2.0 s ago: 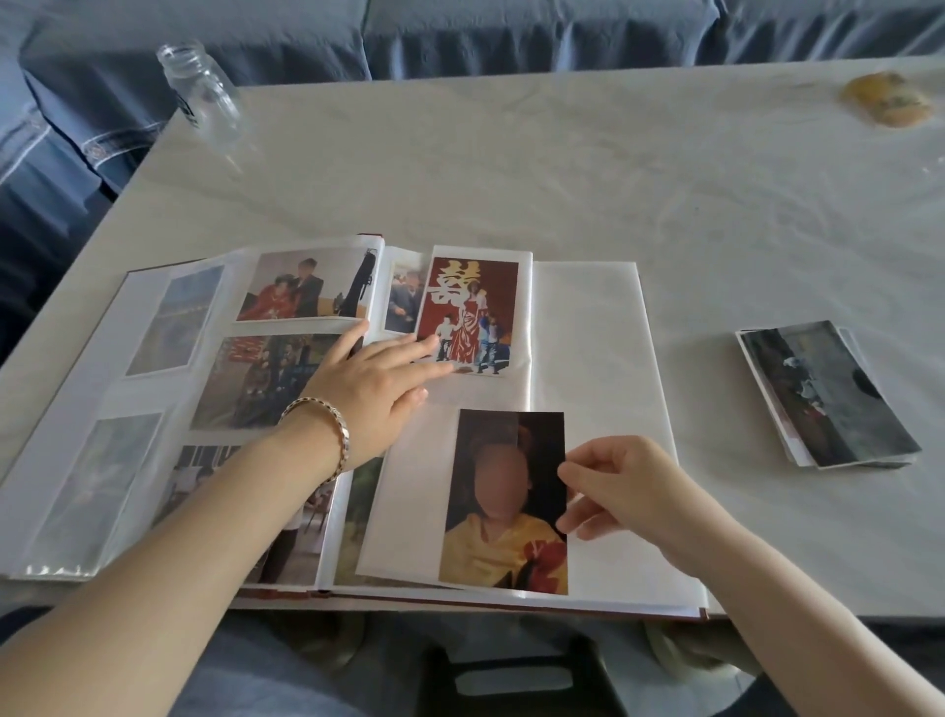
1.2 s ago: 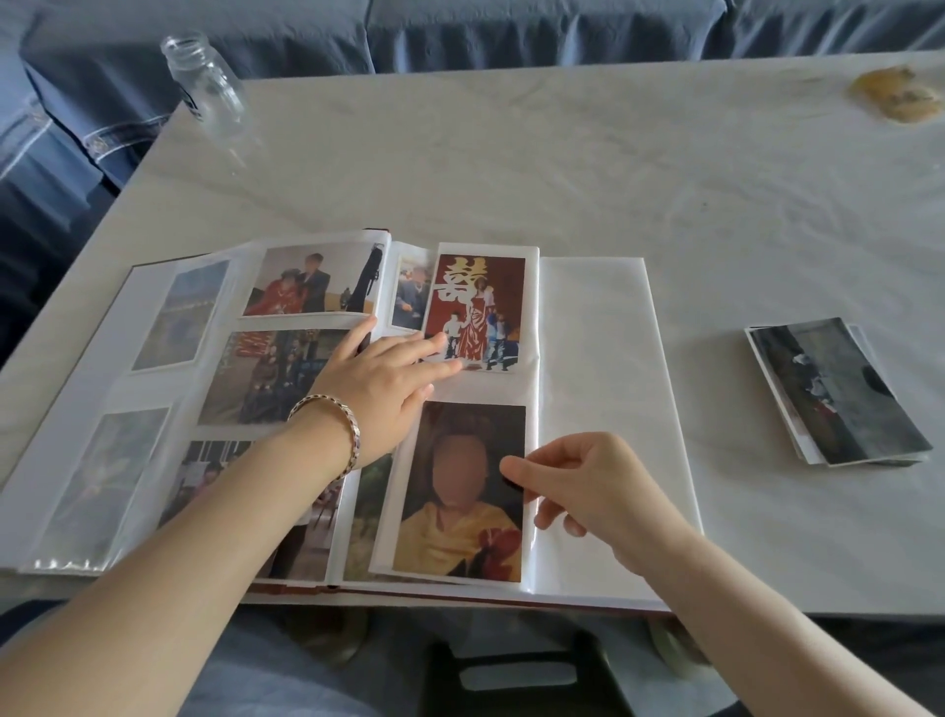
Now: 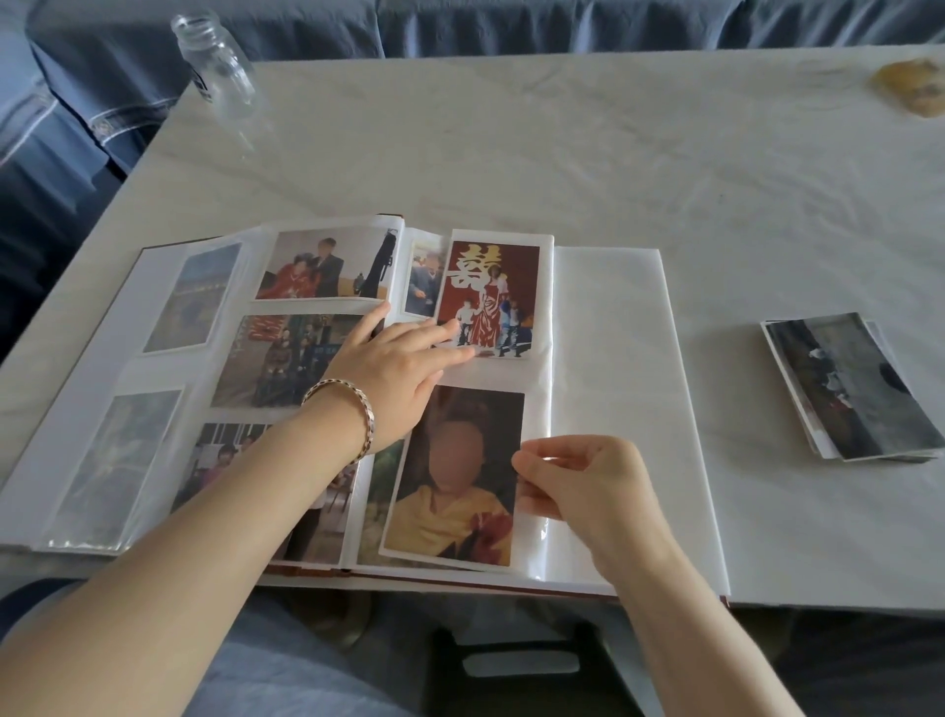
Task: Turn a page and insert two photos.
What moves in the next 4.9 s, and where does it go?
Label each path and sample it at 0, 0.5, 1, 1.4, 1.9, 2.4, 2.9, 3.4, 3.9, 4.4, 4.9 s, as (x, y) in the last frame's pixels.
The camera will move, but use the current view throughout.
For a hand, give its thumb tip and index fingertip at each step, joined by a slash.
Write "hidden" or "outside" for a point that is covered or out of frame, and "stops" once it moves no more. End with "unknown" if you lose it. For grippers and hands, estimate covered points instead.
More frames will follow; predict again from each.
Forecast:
portrait photo of a child in yellow: (455, 476) (475, 480) hidden hidden hidden hidden hidden hidden hidden hidden hidden
dark photo of a stone bridge: (853, 384) (853, 384) (853, 384) (853, 384) (853, 384) (853, 384) (853, 384) (853, 384) (853, 384) (853, 384) (837, 365)
fold-out album page with red-background photos: (483, 374) (491, 377) (555, 327) (635, 386) (626, 380) stops
fold-out album page with red-dress photos: hidden hidden (496, 385) (496, 385) (519, 382) (534, 362) (228, 346) (217, 381) (243, 362) stops
left hand: (441, 352)/(482, 327) (429, 348)/(421, 317) (554, 327)/(573, 331) (546, 402)/(478, 317) (516, 359)/(454, 349) (547, 321)/(531, 342) (67, 301)/(84, 320) (352, 321)/(383, 280) (321, 311)/(318, 265) (424, 309)/(426, 270) (602, 353)/(608, 338)
right hand: (513, 452)/(514, 456) (535, 435)/(561, 405) (592, 375)/(579, 378) (662, 417)/(687, 366) (551, 410)/(568, 363) (569, 397)/(566, 356) (355, 407)/(337, 334) (332, 417)/(320, 353) (357, 260)/(363, 212) (524, 383)/(508, 349) (782, 391)/(805, 353)

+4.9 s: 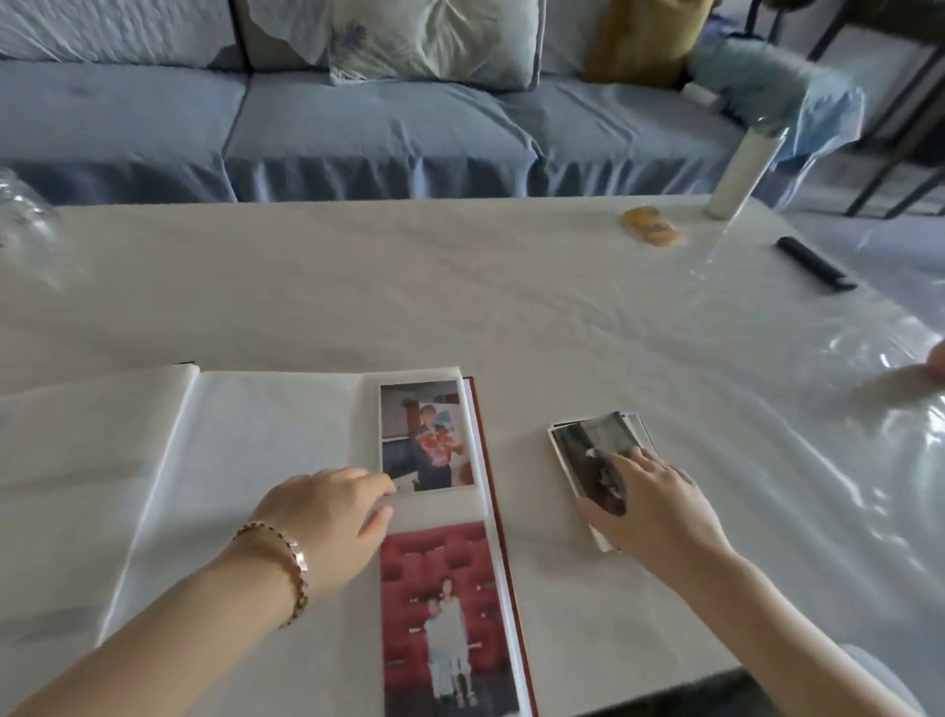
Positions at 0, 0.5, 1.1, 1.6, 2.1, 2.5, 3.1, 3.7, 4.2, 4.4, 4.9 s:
dark photo of a stone bridge: (605, 458) (627, 468) (515, 472) (331, 554) (200, 583) (66, 463) outside outside (4, 441) (25, 433) (44, 432)
group photo on a brown hillside: hidden hidden hidden (402, 575) (341, 537) stops
left hand: (400, 482)/(414, 462) (413, 486)/(427, 483) (477, 480)/(470, 484) (324, 494)/(290, 490) (233, 506)/(211, 504) (111, 463)/(42, 434) outside outside outside outside outside
right hand: (572, 487)/(590, 447) (616, 497)/(603, 500) (488, 546)/(487, 536) (406, 490)/(394, 489) (274, 477)/(280, 444) (199, 415)/(162, 440) (39, 561)/(84, 536) (45, 563)/(79, 526) (41, 563)/(75, 529) (44, 563)/(73, 526) (44, 556)/(146, 439)

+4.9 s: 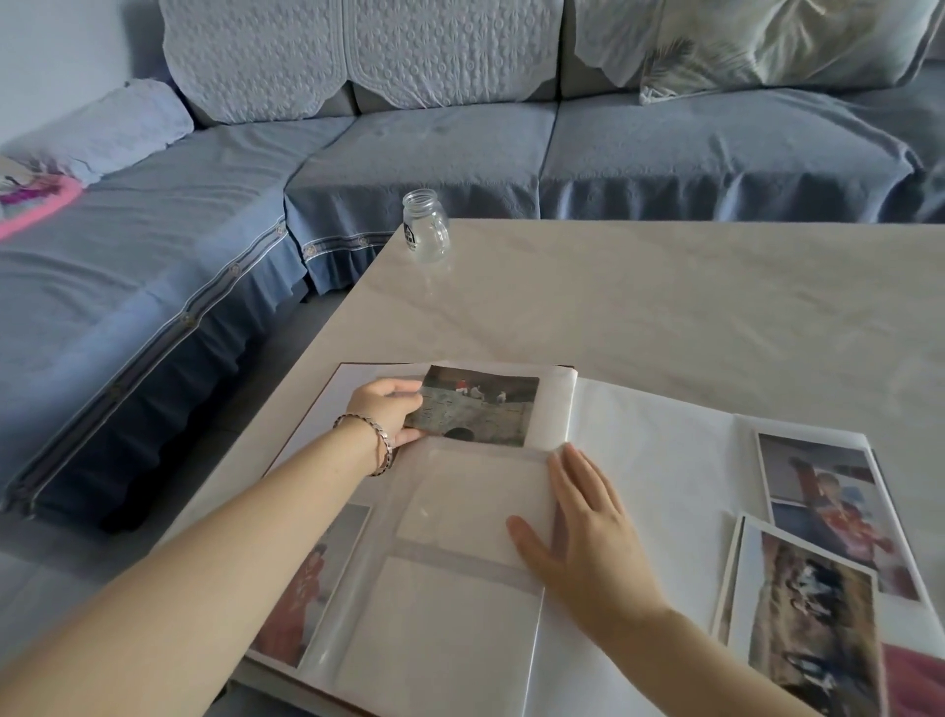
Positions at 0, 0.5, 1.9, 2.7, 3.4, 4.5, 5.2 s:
dark photo of a stone bridge: (474, 407) (486, 407) (500, 403) (504, 410) stops
group photo on a brown hillside: (808, 621) (808, 621) (808, 621) (808, 621) (823, 654) (885, 573) (445, 447)
left hand: (418, 402)/(422, 386) (450, 407)/(431, 395) (436, 384)/(434, 391) (501, 411)/(498, 373) (643, 518)/(637, 520) (636, 498)/(642, 509) (398, 463)/(378, 423)
right hand: (514, 521)/(549, 434) (514, 518)/(552, 479) (515, 515)/(551, 478) (514, 520)/(543, 490) (797, 605)/(796, 508) (890, 526)/(891, 524) (593, 512)/(574, 458)

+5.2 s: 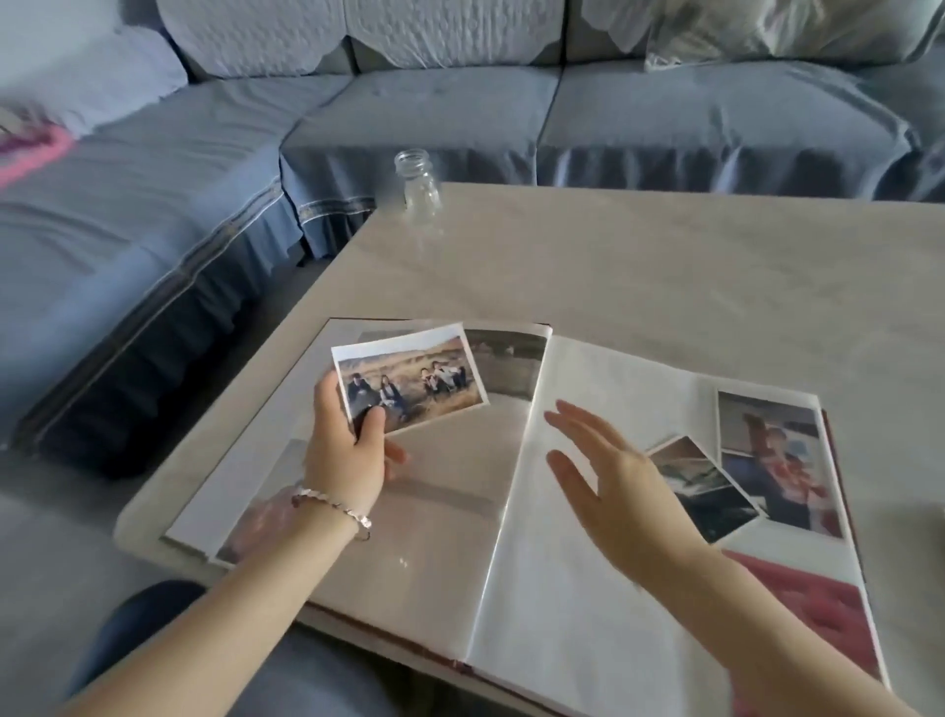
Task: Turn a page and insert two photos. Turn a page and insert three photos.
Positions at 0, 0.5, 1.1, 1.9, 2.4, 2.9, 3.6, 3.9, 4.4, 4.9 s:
group photo on a brown hillside: (411, 381) (313, 398) (327, 437) (390, 435) (429, 443) (438, 443) (441, 444) (442, 445) (442, 443) (436, 449)
fold-out album page with red-dress photos: (376, 458) (376, 458) (376, 458) (376, 458) (376, 458) (376, 458) (366, 443) (366, 439) (363, 437) (371, 442)
left hand: (371, 402)/(354, 365) (277, 418)/(247, 363) (289, 452)/(284, 397) (335, 417)/(345, 394) (384, 410)/(381, 406) (381, 420)/(372, 404) (377, 426)/(369, 430) (371, 431)/(360, 434) (368, 419)/(361, 427) (519, 490)/(532, 426)
right hand: (546, 447)/(534, 401) (485, 392)/(479, 358) (488, 397)/(479, 362) (490, 386)/(478, 359) (499, 385)/(501, 343) stops

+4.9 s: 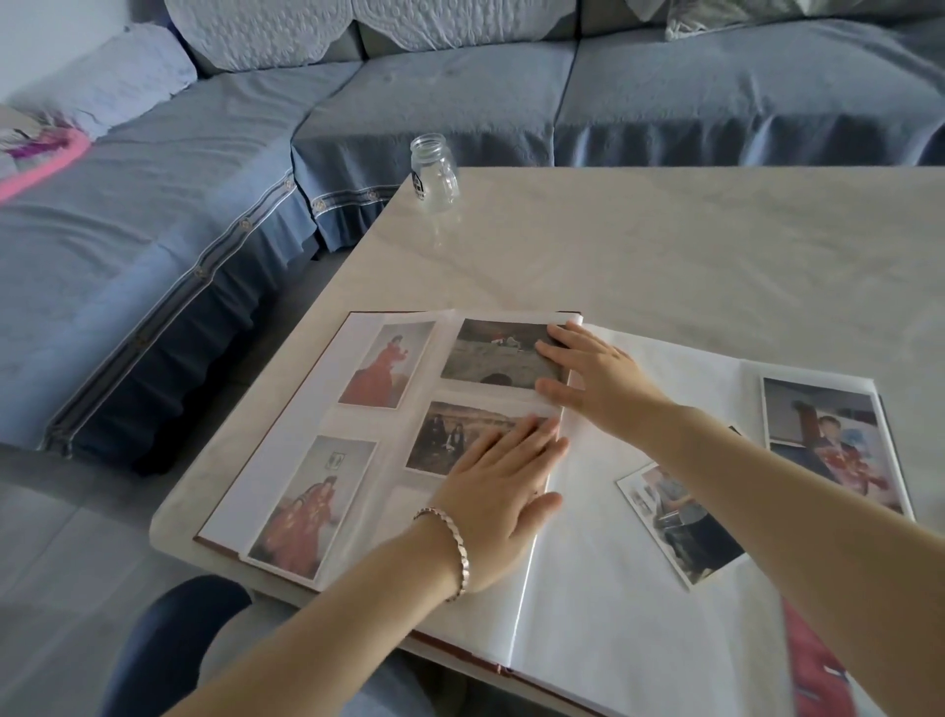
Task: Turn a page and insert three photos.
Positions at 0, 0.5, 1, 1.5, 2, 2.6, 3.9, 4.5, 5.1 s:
photo of a person at a piano: (691, 513) (691, 513) (730, 529) (670, 436) (322, 461) (302, 521) (392, 551) (427, 563) (432, 559)
left hand: (564, 488)/(573, 420) (504, 429)/(479, 377) (563, 455)/(576, 454) (603, 431)/(555, 402) (282, 455)/(246, 386) (265, 513)/(261, 447) (335, 501)/(340, 480) (361, 519)/(371, 509) (384, 522)/(366, 499)
right hand: (534, 377)/(532, 333) (601, 371)/(602, 332) (734, 503)/(772, 455) (722, 405)/(705, 418) (513, 424)/(508, 374) stops

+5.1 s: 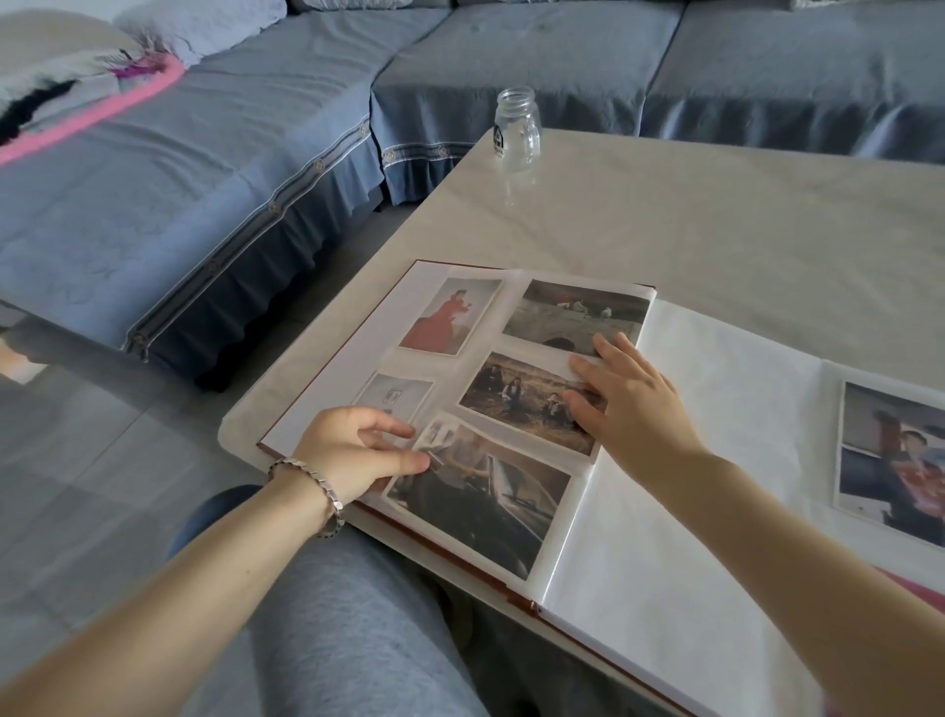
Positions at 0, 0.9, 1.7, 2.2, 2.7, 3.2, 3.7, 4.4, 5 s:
photo of a person at a piano: (478, 495) (486, 496) (486, 500) (504, 496) stops
left hand: (435, 456)/(422, 432) (425, 453)/(421, 450) (423, 439)/(409, 428) (529, 506)/(526, 420) (613, 449)/(610, 421) (890, 520)/(889, 533) (897, 545)/(935, 576) outside (783, 465)/(720, 399)
right hand: (564, 384)/(569, 345) (564, 381)/(569, 342) (565, 382)/(569, 343) (564, 382)/(569, 342) (660, 442)/(635, 414) outside outside outside outside

